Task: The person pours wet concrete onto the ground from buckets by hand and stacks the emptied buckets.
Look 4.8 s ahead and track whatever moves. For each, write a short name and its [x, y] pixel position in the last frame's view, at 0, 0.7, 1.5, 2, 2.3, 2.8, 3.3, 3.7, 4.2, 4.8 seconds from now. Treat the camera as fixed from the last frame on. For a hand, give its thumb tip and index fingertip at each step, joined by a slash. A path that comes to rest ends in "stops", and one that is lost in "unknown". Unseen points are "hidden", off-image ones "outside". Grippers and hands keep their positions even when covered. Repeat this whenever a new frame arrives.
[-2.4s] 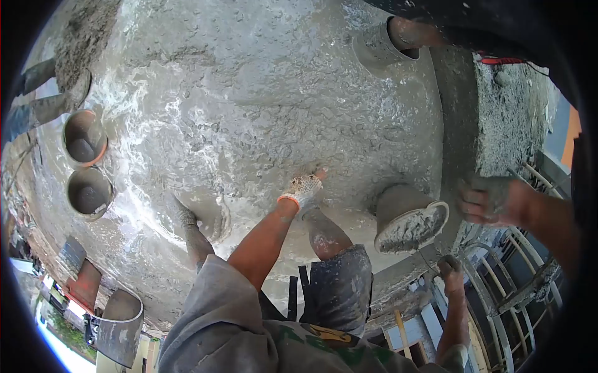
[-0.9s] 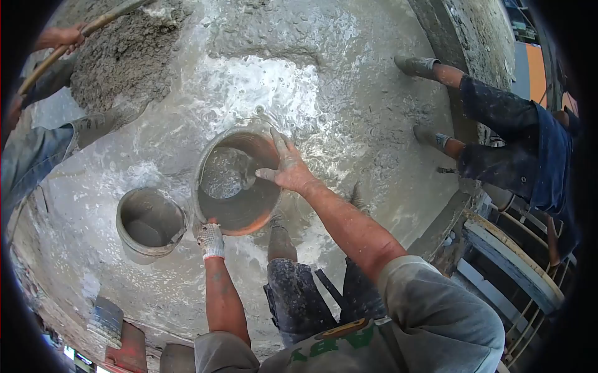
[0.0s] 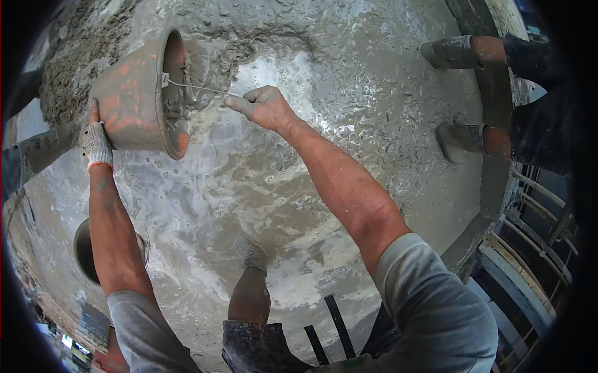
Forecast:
cement-coated orange bucket with broken rim: [140, 96] [419, 177] [464, 206] [458, 217] [457, 234] hidden hidden hidden hidden hidden
gray cement-coated bucket with wire handle: [92, 252] [92, 252] [92, 252] [110, 249] [119, 230] [248, 287] [372, 308] [330, 327] [362, 297] [367, 299]
cement-coated orange bucket with wire handle: hidden hidden hidden hidden hidden hidden hidden hidden [354, 349] [366, 357]
left hand: [95, 102]/[104, 110] [409, 180]/[395, 176] [407, 223]/[397, 215] [126, 280]/[116, 294] [119, 259]/[121, 261] [223, 332]/[228, 326] [367, 337]/[357, 328] [348, 338]/[346, 333] [406, 299]/[400, 298] [374, 349]/[370, 345]
right hand: [230, 108]/[250, 118] [455, 195]/[455, 204] [499, 218]/[499, 220] [470, 262]/[472, 259] [430, 305]/[434, 301] [354, 328]/[358, 319] [386, 334]/[379, 331] [341, 346]/[334, 348] [342, 342]/[335, 342] [357, 324]/[362, 313]

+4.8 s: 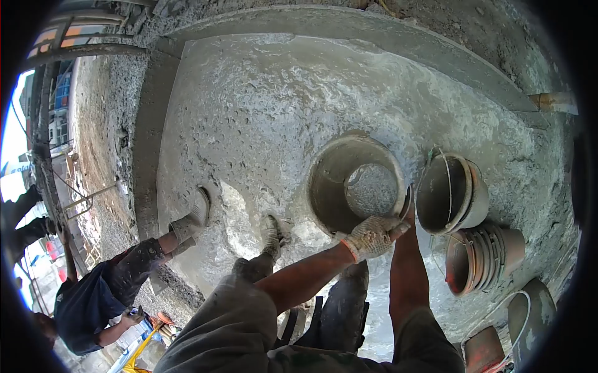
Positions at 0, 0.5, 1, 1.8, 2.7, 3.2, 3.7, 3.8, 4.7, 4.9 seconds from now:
gray cement-coated bucket with wire handle: [358, 186] [363, 113] [256, 114] [155, 159] hidden hidden hidden hidden hidden hidden
cement-coated bucket with green-wrapped handle: [447, 193] [447, 193] [447, 193] [447, 193] [448, 201] [436, 214] [332, 178] [330, 178] [361, 113] [422, 118]
cement-coated orange bucket with wire handle: [477, 194] hidden hidden hidden [470, 204] [423, 193] [361, 180] [358, 183] [451, 188] [474, 195]
left hand: [404, 230]/[404, 224] [342, 142]/[337, 139] [246, 153]/[248, 152] [136, 167]/[139, 165] [453, 157]/[448, 170] [428, 205]/[429, 194] [337, 185]/[325, 171] [332, 189]/[321, 185] [346, 144]/[339, 139] [403, 143]/[399, 137]
right hand: [413, 185]/[388, 182] [418, 121]/[425, 144] [324, 117]/[338, 121] [237, 165]/[248, 168] [457, 213]/[463, 215] [440, 245]/[443, 246] [328, 238]/[336, 225] [349, 221]/[362, 214] [438, 181]/[463, 181] [458, 141]/[460, 154]

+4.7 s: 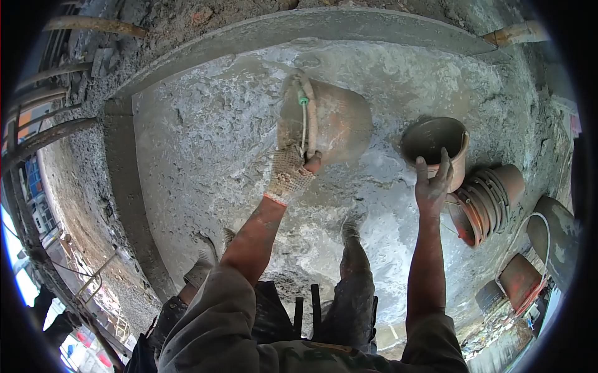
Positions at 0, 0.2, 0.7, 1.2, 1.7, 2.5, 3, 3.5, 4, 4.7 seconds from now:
cement-coated bucket with green-wrapped handle: [324, 121] [385, 100] [306, 120] [167, 177] [109, 240] [154, 256] hidden hidden hidden hidden
cement-coated orange bucket with wire handle: [435, 152] [459, 149] [459, 149] [459, 149] [459, 149] [446, 146] [428, 183] [391, 148] [341, 154] [171, 218]
left hand: [319, 155]/[311, 151] [375, 133]/[368, 128] [267, 147]/[271, 153] [166, 211]/[172, 214] [122, 247]/[128, 247] [292, 153]/[287, 146] [387, 165]/[375, 161] [356, 178]/[348, 184] [274, 190]/[283, 194] [162, 249]/[169, 254]
right hand: [420, 159]/[445, 149] [428, 110]/[433, 119] [352, 117]/[379, 123] [201, 158]/[223, 151] [165, 207]/[176, 202] [447, 148]/[453, 159] [453, 210]/[453, 200] [434, 171]/[438, 170] [383, 148]/[386, 146] [192, 198]/[199, 194]

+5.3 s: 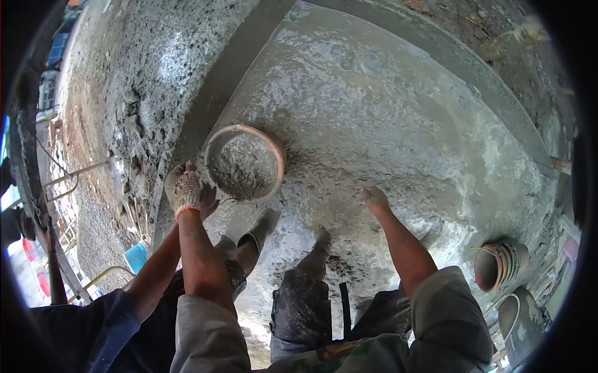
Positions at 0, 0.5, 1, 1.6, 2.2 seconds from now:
cement-coated orange bucket with wire handle: [245, 163] [393, 215] hidden hidden hidden
red bucket with yellow handle: [487, 269] [487, 269] [487, 268] [495, 208] [463, 147]
left hand: [190, 163]/[189, 173] [438, 200]/[434, 194] [480, 252]/[488, 240] [504, 199]/[501, 203] [424, 150]/[416, 152]
right hand: [362, 189]/[367, 190] [493, 273]/[502, 273] [498, 275]/[504, 275] [512, 230]/[514, 227] [441, 174]/[464, 176]

